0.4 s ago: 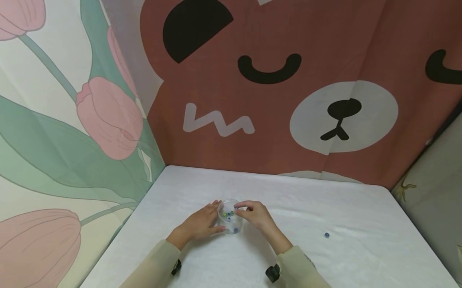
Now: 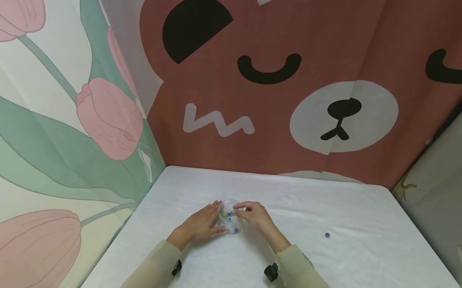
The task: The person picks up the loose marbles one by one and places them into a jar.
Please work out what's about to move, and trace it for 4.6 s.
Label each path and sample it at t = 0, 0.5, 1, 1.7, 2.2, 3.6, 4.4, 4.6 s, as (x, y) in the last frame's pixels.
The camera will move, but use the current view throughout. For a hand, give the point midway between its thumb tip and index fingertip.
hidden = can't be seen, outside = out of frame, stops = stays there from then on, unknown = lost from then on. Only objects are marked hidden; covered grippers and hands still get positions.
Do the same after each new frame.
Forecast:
right hand: (236, 210) (234, 208) (243, 208) (262, 211) (275, 212) (315, 217) (328, 226) (328, 228)

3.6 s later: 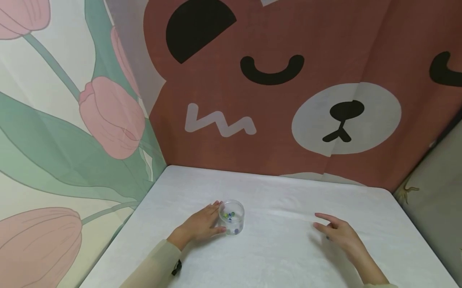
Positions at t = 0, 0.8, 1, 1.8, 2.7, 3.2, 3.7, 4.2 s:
dark blue glass marble: (328, 238) (328, 238) (328, 238) (328, 238) (326, 235) (320, 230) (311, 227) (305, 224)
right hand: (317, 219) (330, 228) (329, 230) (325, 236) (326, 234) (320, 230) (310, 227) (304, 224)

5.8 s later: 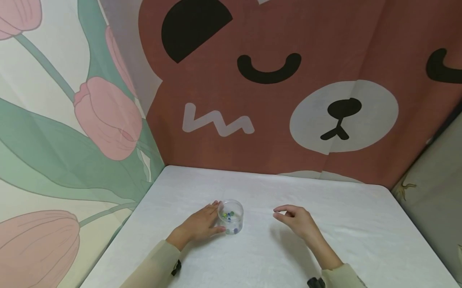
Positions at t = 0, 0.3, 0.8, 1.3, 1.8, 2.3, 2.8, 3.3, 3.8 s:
dark blue glass marble: (276, 212) (269, 211) (258, 208) (249, 207) (243, 207) (238, 208) (237, 209) hidden hidden
right hand: (276, 214) (270, 213) (259, 210) (249, 209) (243, 208) (238, 209) (238, 209) (234, 207) (241, 205)

